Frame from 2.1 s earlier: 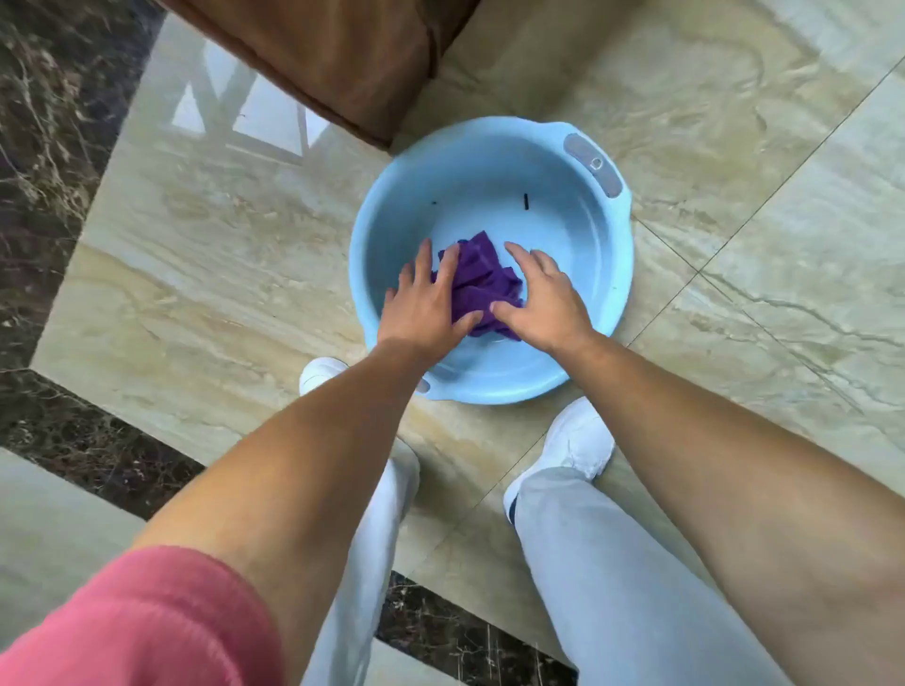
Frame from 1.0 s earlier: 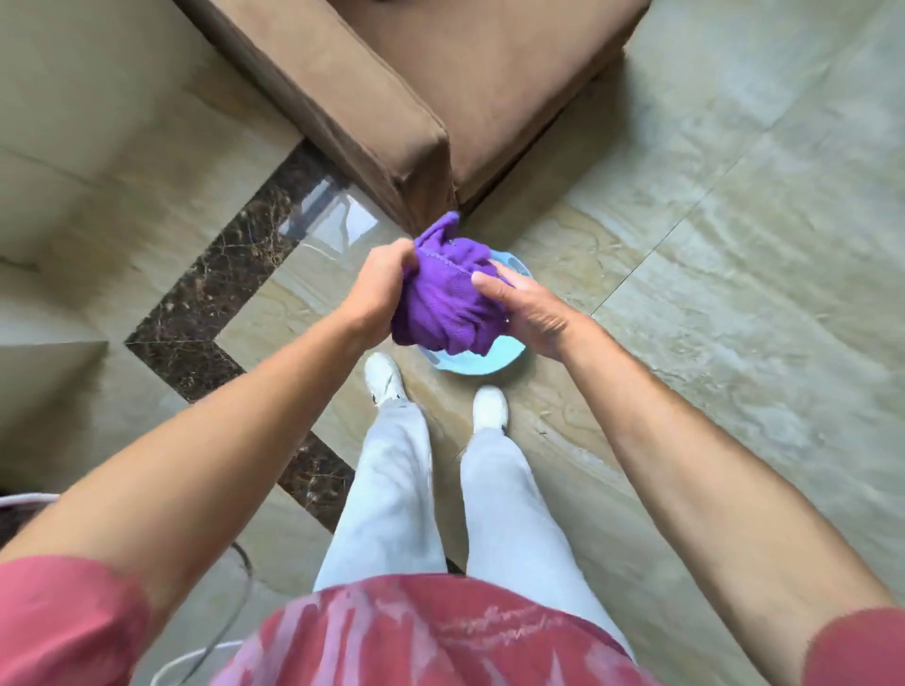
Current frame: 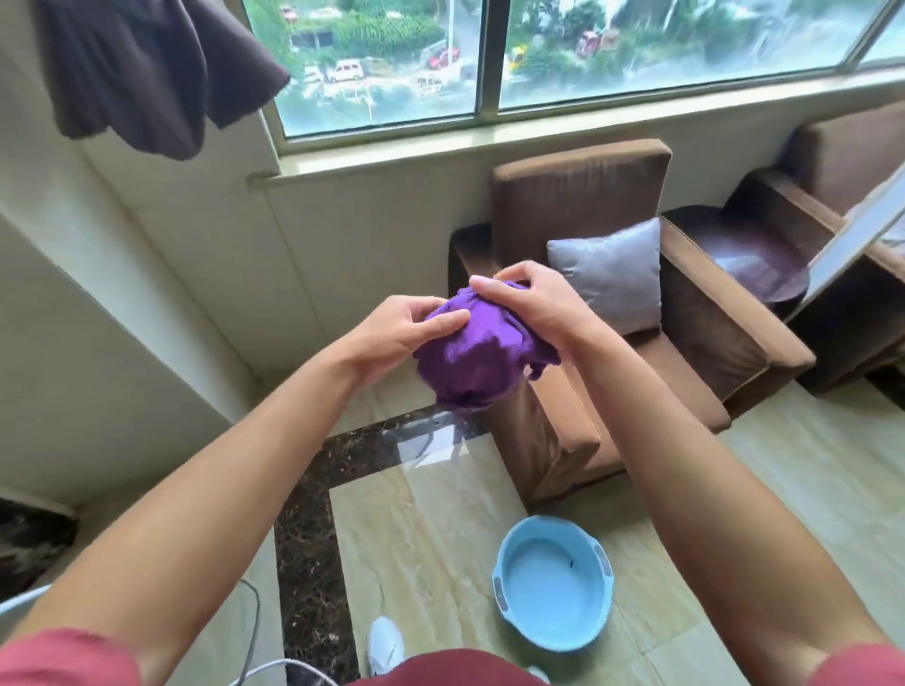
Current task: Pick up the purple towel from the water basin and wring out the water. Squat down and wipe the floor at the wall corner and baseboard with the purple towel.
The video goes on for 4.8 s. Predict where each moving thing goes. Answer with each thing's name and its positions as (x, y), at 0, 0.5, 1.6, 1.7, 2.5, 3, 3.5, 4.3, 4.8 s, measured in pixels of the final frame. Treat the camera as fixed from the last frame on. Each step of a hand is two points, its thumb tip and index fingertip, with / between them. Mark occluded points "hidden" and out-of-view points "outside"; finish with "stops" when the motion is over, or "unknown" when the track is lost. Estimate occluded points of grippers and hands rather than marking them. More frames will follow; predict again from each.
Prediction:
purple towel: (477, 352) (412, 262) (411, 207) (415, 223) (426, 338) (431, 337) (429, 338) (422, 341) (352, 360)
left hand: (464, 313)/(472, 316) (391, 240)/(402, 243) (397, 214)/(384, 191) (394, 233)/(380, 215) (393, 348)/(382, 341) (390, 371)/(380, 359) (388, 379)/(380, 360) (366, 388)/(355, 372) (319, 406)/(299, 396)
right hand: (471, 278)/(490, 296) (400, 266)/(404, 260) (412, 214)/(414, 198) (417, 231)/(418, 216) (428, 345)/(424, 333) (425, 345)/(432, 332) (427, 346)/(431, 336) (422, 348)/(425, 339) (357, 365)/(355, 357)

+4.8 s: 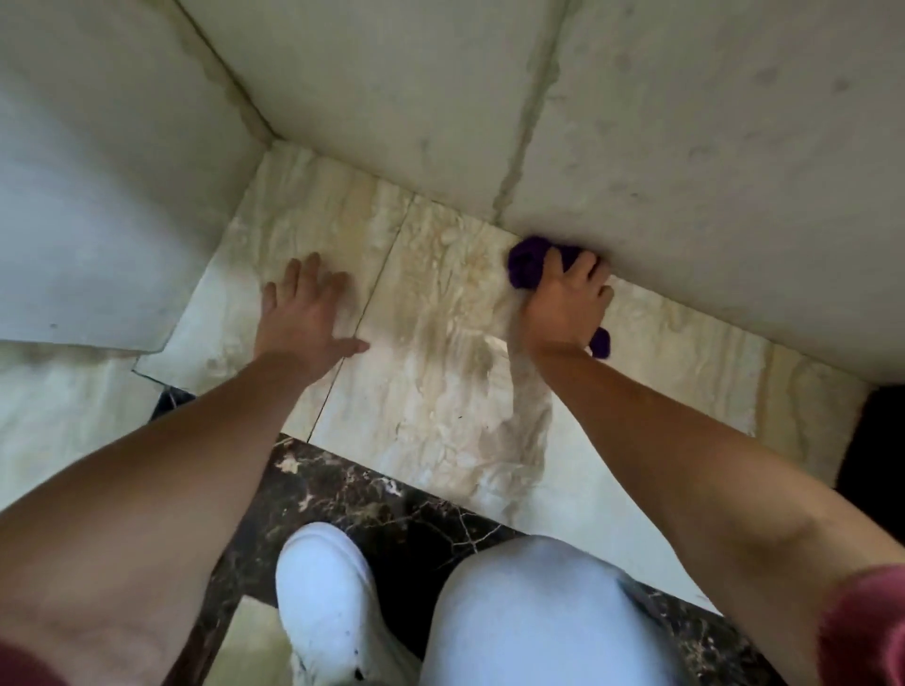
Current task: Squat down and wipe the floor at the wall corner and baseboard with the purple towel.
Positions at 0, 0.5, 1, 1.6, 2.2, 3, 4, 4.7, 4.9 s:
purple towel: (546, 267) (367, 203) (443, 231) (356, 195) (262, 188) (256, 176) (222, 240) (194, 312) (207, 286)
left hand: (366, 344)/(337, 270) (320, 326)/(273, 239) (306, 327)/(277, 243) (315, 368)/(291, 274) (303, 372)/(262, 279) (291, 365)/(263, 295) (240, 414)/(194, 353) (160, 480)/(91, 413) (117, 501)/(41, 440)
right hand: (546, 294)/(558, 262) (374, 212)/(378, 180) (457, 250)/(470, 217) (371, 210)/(381, 179) (292, 205)/(269, 171) (284, 203)/(261, 157) (224, 265)/(215, 226) (207, 342)/(181, 304) (227, 308)/(195, 272)

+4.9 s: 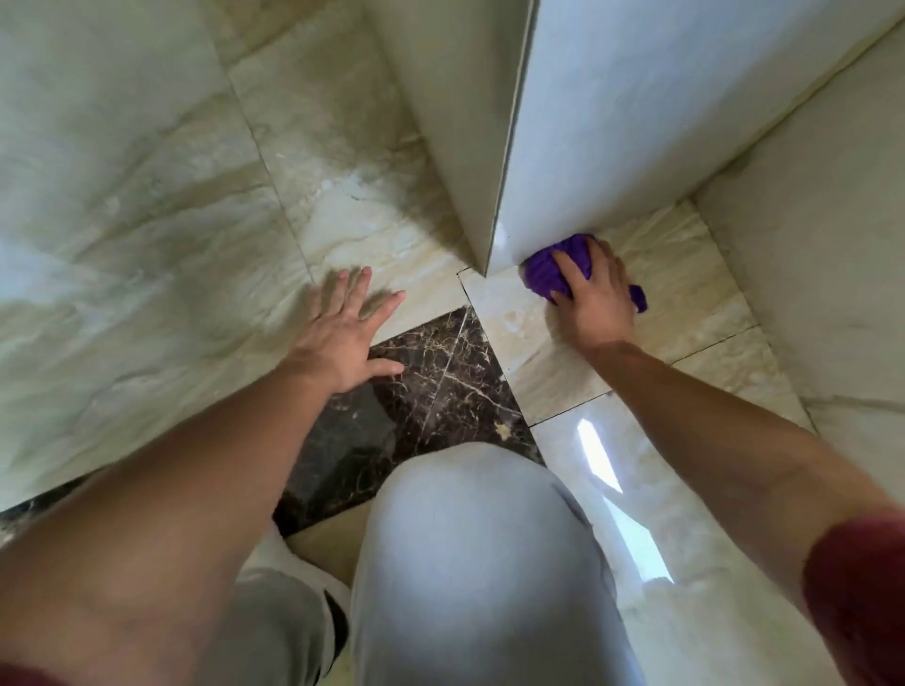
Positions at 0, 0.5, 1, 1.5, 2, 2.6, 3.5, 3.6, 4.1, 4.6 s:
purple towel: (561, 269) (509, 288) (454, 298) (422, 227) (376, 133) (368, 136) (336, 57) (330, 43) outside outside
left hand: (403, 365)/(396, 286) (406, 365)/(395, 285) (357, 312)/(337, 235) (323, 274)/(313, 189) (301, 213)/(283, 122) (301, 222)/(290, 124) (263, 127)/(245, 37) (259, 125)/(241, 41) (246, 129)/(241, 49) (246, 131)/(240, 52)
right hand: (559, 294)/(563, 253) (492, 311)/(507, 279) (449, 331)/(452, 286) (421, 239)/(426, 220) (386, 146)/(395, 129) (377, 153)/(380, 103) (343, 81)/(357, 44) (341, 60)/(354, 35) outside outside

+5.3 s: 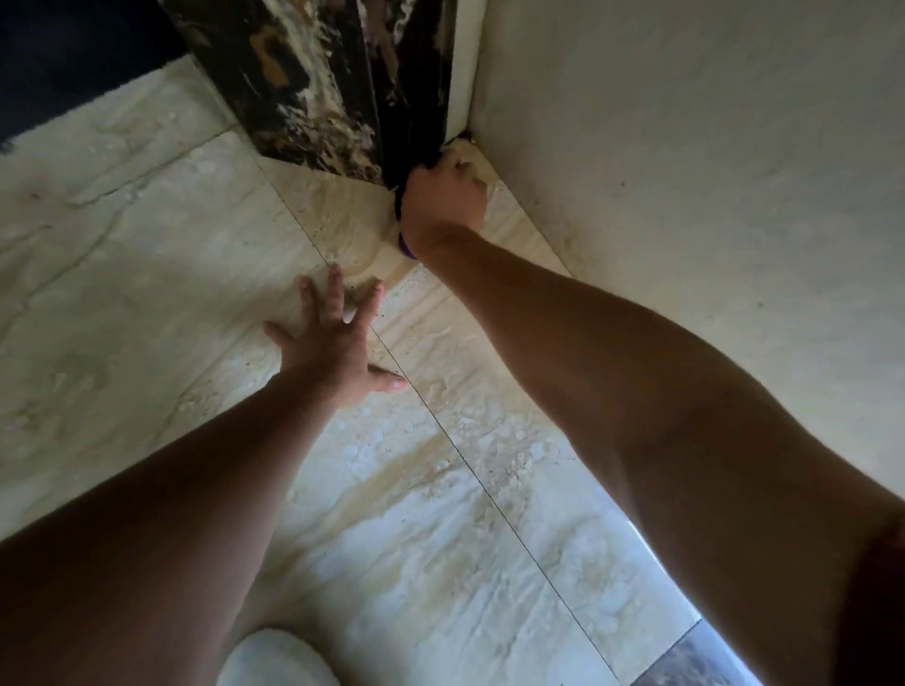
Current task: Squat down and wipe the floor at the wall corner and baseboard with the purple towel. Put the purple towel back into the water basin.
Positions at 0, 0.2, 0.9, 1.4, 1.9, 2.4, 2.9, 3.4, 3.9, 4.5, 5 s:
purple towel: (404, 206) (399, 213) (522, 60) hidden hidden hidden hidden hidden hidden hidden outside
left hand: (406, 388)/(374, 281) (404, 388)/(371, 285) (350, 28)/(336, 83) unknown
right hand: (426, 188)/(428, 182) (417, 222)/(402, 196) (578, 83)/outside unknown

